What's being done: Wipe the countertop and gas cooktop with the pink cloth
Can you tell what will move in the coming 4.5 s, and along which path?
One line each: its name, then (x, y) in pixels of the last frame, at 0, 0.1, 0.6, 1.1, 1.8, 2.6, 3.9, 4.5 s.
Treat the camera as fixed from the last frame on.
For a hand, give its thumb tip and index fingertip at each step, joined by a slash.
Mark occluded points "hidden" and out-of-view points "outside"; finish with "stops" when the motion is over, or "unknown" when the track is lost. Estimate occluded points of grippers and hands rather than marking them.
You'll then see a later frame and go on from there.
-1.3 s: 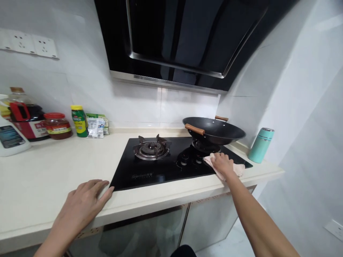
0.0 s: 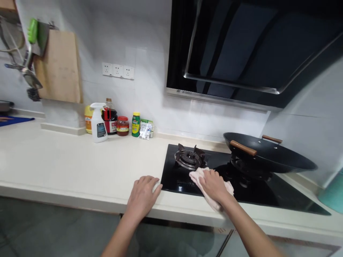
pink cloth: (211, 187) (208, 190) (171, 169) (166, 187) (169, 190) (173, 195) (204, 214) (100, 200)
left hand: (159, 185)/(159, 182) (159, 184)/(159, 182) (154, 180)/(156, 175) (149, 175)/(151, 172) (155, 178)/(155, 178) (156, 177)/(154, 178) (211, 235)/(211, 203) (92, 213)/(104, 184)
right hand: (200, 177)/(203, 177) (197, 181)/(199, 179) (162, 163)/(164, 161) (152, 192)/(153, 185) unknown

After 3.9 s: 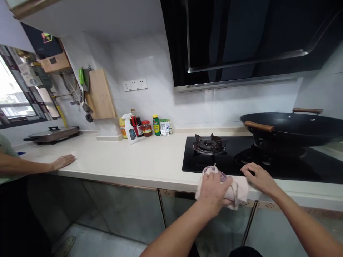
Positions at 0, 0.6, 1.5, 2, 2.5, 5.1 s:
pink cloth: (222, 187) (142, 179) (236, 194) (155, 181) (184, 187) (168, 151)
left hand: (231, 203)/(228, 178) (140, 187)/(143, 169) (235, 195)/(238, 186) (150, 189)/(155, 172) (192, 188)/(188, 171) (175, 150)/(171, 146)

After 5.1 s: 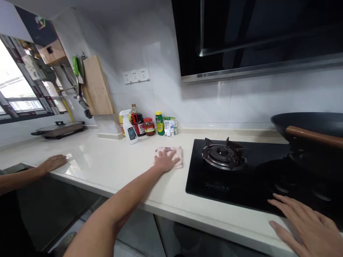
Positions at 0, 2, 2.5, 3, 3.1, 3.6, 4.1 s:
pink cloth: (169, 158) hidden (171, 210) (117, 189) (109, 189) (144, 197) (227, 224)

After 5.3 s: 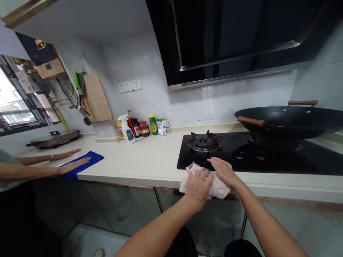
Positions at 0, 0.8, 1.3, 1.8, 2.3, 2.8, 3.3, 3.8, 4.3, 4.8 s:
pink cloth: (205, 182) (207, 182) (181, 178) (283, 181) (193, 177) (246, 179) (275, 178) (220, 158) (233, 161) (230, 162)
left hand: (209, 197)/(210, 173) (189, 181)/(193, 170) (168, 160)/(168, 163) (171, 161)/(170, 163) (172, 161)/(170, 163) stops
right hand: (213, 161)/(207, 160) (202, 196)/(196, 176) (182, 186)/(175, 174) (287, 197)/(276, 174) (191, 179)/(188, 171) (252, 194)/(245, 172) (278, 191)/(267, 170) (212, 163)/(215, 151) (227, 167)/(225, 159) (219, 169)/(222, 161)

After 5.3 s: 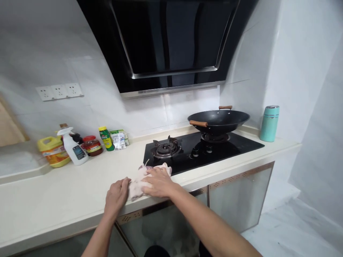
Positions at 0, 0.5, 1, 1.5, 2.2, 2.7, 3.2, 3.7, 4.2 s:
pink cloth: (148, 180) (219, 160) (162, 180) (182, 176) (218, 166) (153, 197) (215, 173) (231, 166) (162, 197)
left hand: (127, 179)/(130, 183) (132, 181)/(133, 183) (133, 180)/(132, 184) (131, 180)/(131, 183) (135, 180)/(134, 183) (132, 181)/(132, 183) (133, 181)/(133, 183) (136, 180)/(134, 183) (134, 182)/(134, 185)
right hand: (141, 189)/(142, 182) (215, 164)/(215, 159) (153, 192)/(157, 184) (180, 183)/(180, 178) (213, 171)/(213, 166) (147, 215)/(145, 196) (217, 184)/(212, 167) (237, 176)/(230, 159) (168, 195)/(156, 185)

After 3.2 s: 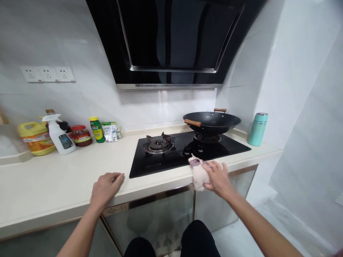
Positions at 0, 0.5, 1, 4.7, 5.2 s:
pink cloth: (204, 172) (220, 166) (150, 192) (147, 169) (144, 163)
left hand: (123, 175)/(122, 177) (126, 174)/(123, 177) (124, 176)/(123, 179) (153, 167)/(151, 160) (154, 160)/(150, 156)
right hand: (205, 183)/(202, 166) (224, 176)/(219, 160) (157, 190)/(146, 180) unknown

